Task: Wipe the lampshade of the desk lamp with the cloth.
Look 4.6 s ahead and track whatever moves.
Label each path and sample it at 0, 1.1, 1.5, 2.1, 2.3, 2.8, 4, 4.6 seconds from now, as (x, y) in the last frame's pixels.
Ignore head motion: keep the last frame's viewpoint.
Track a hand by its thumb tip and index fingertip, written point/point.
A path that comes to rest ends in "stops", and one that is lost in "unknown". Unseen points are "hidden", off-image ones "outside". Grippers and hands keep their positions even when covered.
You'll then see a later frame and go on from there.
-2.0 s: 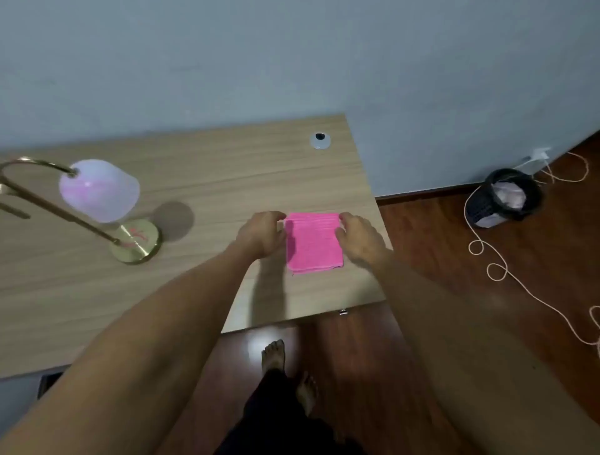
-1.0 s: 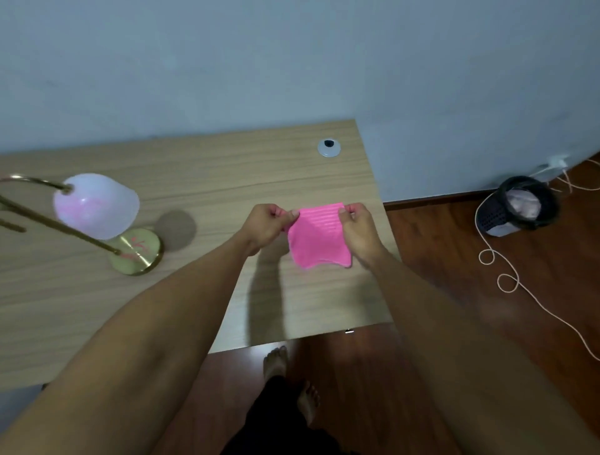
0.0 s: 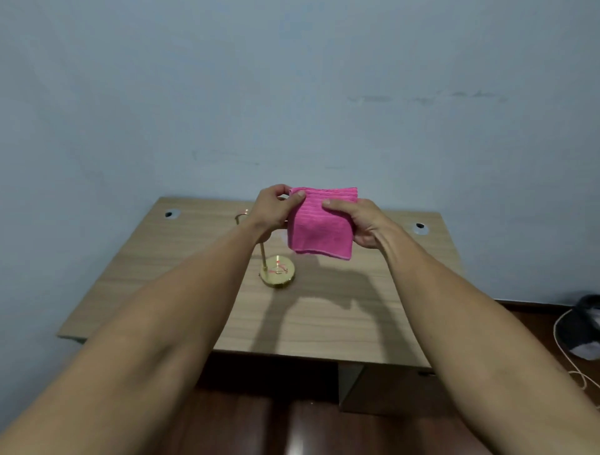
pink cloth: (322, 222) (317, 221) (292, 221) (300, 219) (304, 245) (300, 252) (287, 233) (289, 229)
left hand: (304, 192)/(298, 200) (263, 207)/(265, 200) (261, 204)/(266, 199) (260, 204)/(264, 206) stops
right hand: (320, 209)/(323, 206) (332, 195)/(323, 201) (277, 232)/(299, 211) (297, 222)/(305, 205) (324, 226)/(312, 223) (317, 231)/(313, 230) (266, 248)/(279, 226) (280, 246)/(286, 221)

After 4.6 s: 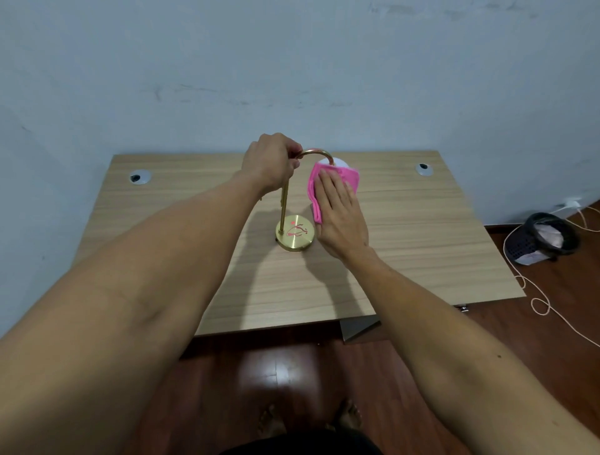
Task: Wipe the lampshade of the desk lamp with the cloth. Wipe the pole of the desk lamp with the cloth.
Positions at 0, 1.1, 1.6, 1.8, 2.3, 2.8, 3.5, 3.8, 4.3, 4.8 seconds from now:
pink cloth: (332, 188) (353, 185) (334, 216) (340, 251) (342, 184) (363, 170) (351, 168) (350, 202) (344, 152) (325, 162)
left hand: (296, 159)/(300, 158) (294, 160)/(298, 159) (296, 160)/(300, 155) (296, 160)/(300, 155) (295, 160)/(299, 157) (295, 159)/(299, 155) (296, 161)/(300, 157) (296, 164)/(296, 153) (269, 201)/(256, 183) (265, 194)/(262, 193)
right hand: (318, 209)/(324, 178) (344, 178)/(353, 152) (326, 244)/(321, 213) (353, 226)/(339, 234) (319, 196)/(343, 174) (365, 157)/(353, 156) (348, 156)/(336, 144) (368, 173)/(349, 181) (329, 123)/(330, 116) (302, 152)/(319, 132)

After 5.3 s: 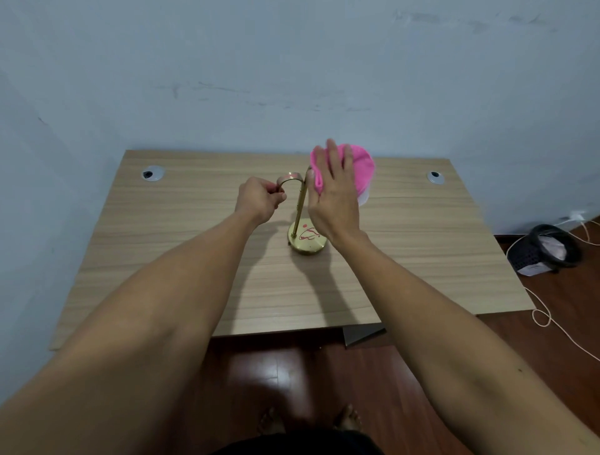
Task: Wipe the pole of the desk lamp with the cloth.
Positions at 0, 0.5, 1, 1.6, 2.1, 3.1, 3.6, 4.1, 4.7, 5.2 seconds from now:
pink cloth: (344, 168) (338, 166) (338, 170) (309, 237) (315, 185) (285, 188) (283, 188) (289, 189) (306, 208) (293, 196)
left hand: (283, 197)/(281, 198) (282, 197)/(282, 198) (283, 197)/(282, 200) (284, 198)/(282, 197) (282, 198)/(282, 202) (273, 212)/(281, 209) (280, 212)/(282, 205) (281, 215)/(283, 207) (286, 213)/(282, 206) (281, 215)/(283, 209)
right hand: (313, 171)/(323, 147) (313, 178)/(314, 160) (311, 182)/(316, 154) (331, 204)/(317, 215) (329, 165)/(309, 177) (285, 213)/(282, 194) (290, 204)/(283, 180) (300, 211)/(289, 180) (316, 203)/(307, 188) (299, 219)/(281, 198)

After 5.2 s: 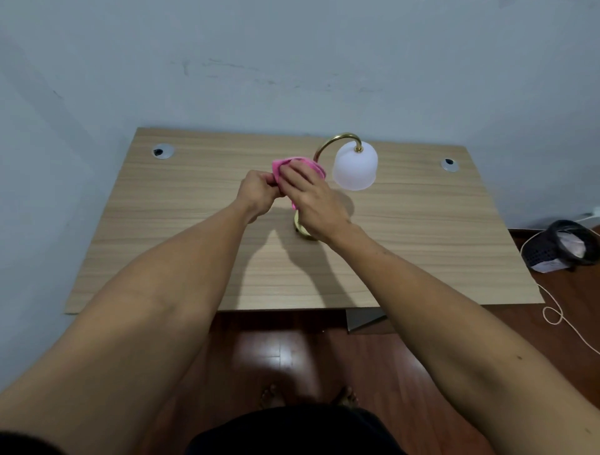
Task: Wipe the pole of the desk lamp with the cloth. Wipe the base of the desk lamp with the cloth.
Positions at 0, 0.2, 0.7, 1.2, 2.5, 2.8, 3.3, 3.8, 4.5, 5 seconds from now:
pink cloth: (297, 174) (306, 187) (313, 181) (353, 234) (323, 212) (329, 217) (324, 208) (320, 224) (318, 224) (328, 227)
left hand: (285, 195)/(288, 189) (289, 191)/(287, 185) (288, 191)/(287, 185) (291, 184)/(289, 194) (313, 179)/(306, 191) stops
right hand: (302, 198)/(285, 177) (311, 197)/(308, 169) (323, 197)/(317, 167) (368, 227)/(356, 213) (307, 232)/(309, 212) (314, 235)/(314, 214) (309, 224)/(308, 205) (311, 244)/(303, 227) (306, 243)/(299, 223) (320, 244)/(311, 228)

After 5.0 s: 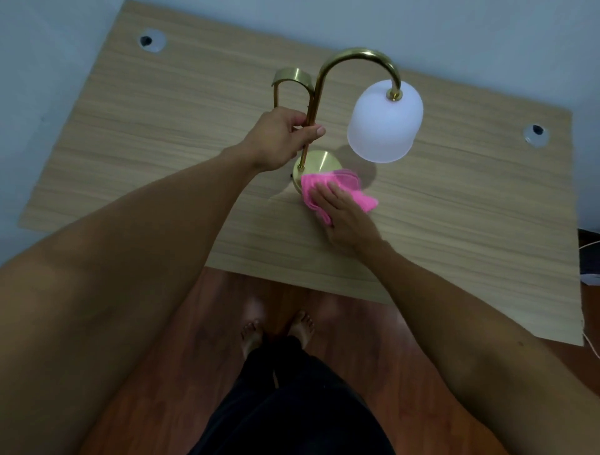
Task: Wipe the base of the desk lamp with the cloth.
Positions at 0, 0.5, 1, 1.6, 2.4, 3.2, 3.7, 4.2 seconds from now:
pink cloth: (336, 192) (342, 161) (332, 194) (331, 193) (334, 201) (333, 202) (329, 165) (329, 199)
right hand: (319, 212)/(314, 188) (323, 167)/(321, 140) (310, 211)/(307, 186) (315, 216)/(307, 196) (308, 201)/(322, 186) (326, 218)/(313, 205) (303, 177)/(306, 154) (319, 213)/(322, 187)

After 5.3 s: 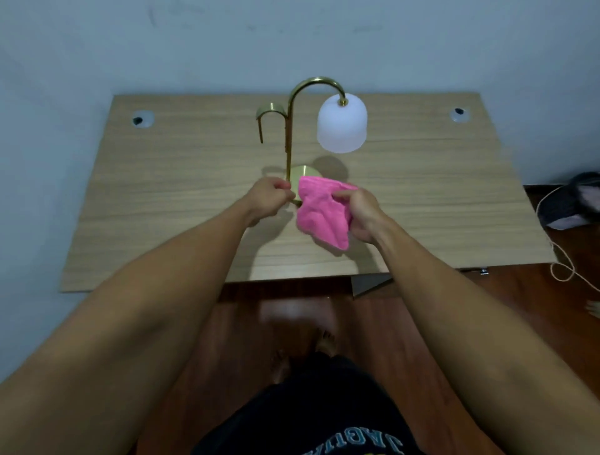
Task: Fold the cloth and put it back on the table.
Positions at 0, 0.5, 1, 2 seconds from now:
pink cloth: (324, 211) (348, 216) (405, 208) (447, 218)
left hand: (292, 194)/(294, 192) (330, 207)/(322, 205) (388, 187)/(380, 200) (428, 201)/(415, 203)
right hand: (332, 197)/(323, 192) (359, 202)/(347, 195) (435, 175)/(420, 180) (477, 202)/(476, 199)

